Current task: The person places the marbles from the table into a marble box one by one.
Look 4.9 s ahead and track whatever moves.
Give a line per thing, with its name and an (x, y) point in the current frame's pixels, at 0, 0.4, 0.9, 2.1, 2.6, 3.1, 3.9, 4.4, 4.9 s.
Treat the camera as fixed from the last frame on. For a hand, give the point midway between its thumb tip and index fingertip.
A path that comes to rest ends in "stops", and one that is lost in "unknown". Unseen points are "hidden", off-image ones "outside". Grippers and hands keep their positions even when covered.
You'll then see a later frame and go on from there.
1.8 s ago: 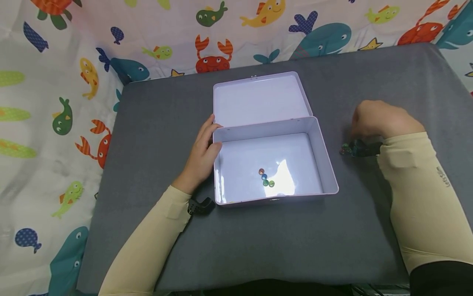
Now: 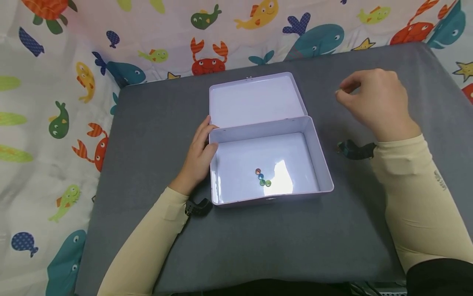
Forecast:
yellow-green glass marble: (338, 91) (329, 92) (320, 89) (282, 105) (270, 120) (269, 138) (278, 151) (276, 152) (258, 179)
right hand: (342, 92) (330, 92) (320, 89) (283, 105) (271, 123) (271, 141) (282, 152) stops

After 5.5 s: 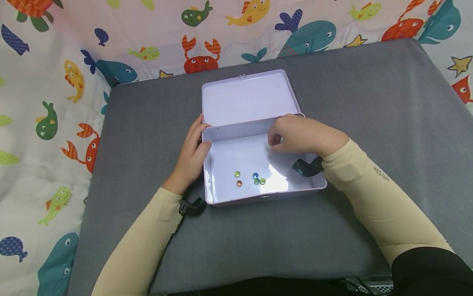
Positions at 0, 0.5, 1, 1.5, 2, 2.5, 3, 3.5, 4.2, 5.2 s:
right hand: (274, 149) (277, 148) (282, 143) (298, 129) (307, 123) (323, 122) (331, 125) (336, 133) (331, 135) (326, 128)

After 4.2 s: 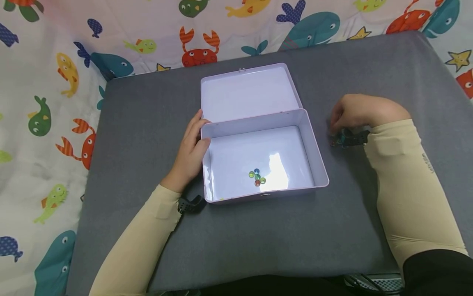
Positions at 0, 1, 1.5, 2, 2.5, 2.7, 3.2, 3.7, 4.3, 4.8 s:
teal-green glass marble: hidden hidden hidden (321, 98) (317, 95) (315, 94) (308, 96) (301, 97) (288, 100) (277, 106)
right hand: (333, 131) (328, 124) (325, 109) (323, 99) (319, 95) (318, 94) (311, 96) (303, 99) (291, 102) (280, 110)

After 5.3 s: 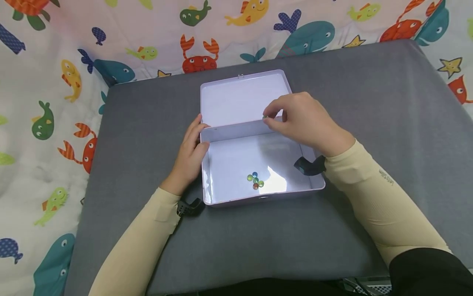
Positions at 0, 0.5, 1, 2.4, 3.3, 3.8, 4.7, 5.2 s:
teal-green glass marble: (265, 117) (264, 125) (265, 136) (270, 143) (239, 163) (239, 163) (239, 163) hidden
right hand: (268, 120) (266, 128) (268, 140) (274, 143) stops

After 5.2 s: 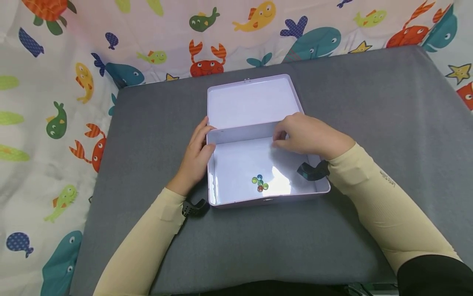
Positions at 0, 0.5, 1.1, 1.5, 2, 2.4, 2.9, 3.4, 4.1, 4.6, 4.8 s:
right hand: (277, 146) (282, 138) (295, 130) (298, 126) (313, 124) (324, 129) (333, 149) (335, 153) (333, 143) (331, 136) (329, 135)

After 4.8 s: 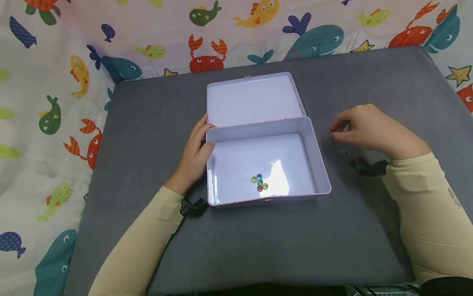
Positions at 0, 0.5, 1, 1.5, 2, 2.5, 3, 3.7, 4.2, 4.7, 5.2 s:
dark glass marble: (330, 134) (324, 129) (320, 124) (309, 124) (295, 122) (281, 123) (268, 129) (267, 142) (272, 149) (271, 150) (265, 153)
right hand: (331, 135) (324, 130) (320, 126) (308, 128) (294, 126) (283, 125) (270, 132) (270, 144) (277, 148) stops

